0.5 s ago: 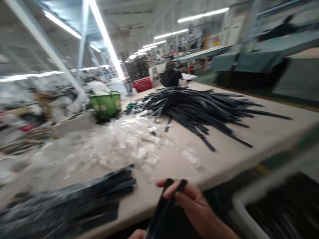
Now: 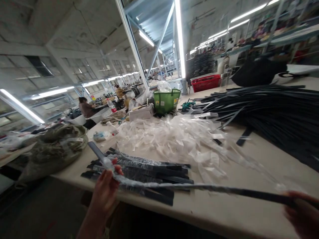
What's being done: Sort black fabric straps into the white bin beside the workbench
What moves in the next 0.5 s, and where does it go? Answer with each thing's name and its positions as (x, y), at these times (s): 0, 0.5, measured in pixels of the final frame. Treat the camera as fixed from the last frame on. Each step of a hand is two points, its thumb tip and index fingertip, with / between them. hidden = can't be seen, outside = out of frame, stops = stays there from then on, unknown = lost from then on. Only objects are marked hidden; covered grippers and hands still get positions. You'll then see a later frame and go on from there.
black fabric strap pair: (192, 187) (154, 169)
clear plastic sleeve: (132, 183) (147, 166)
left hand: (113, 164)/(114, 160) (139, 164)/(132, 156)

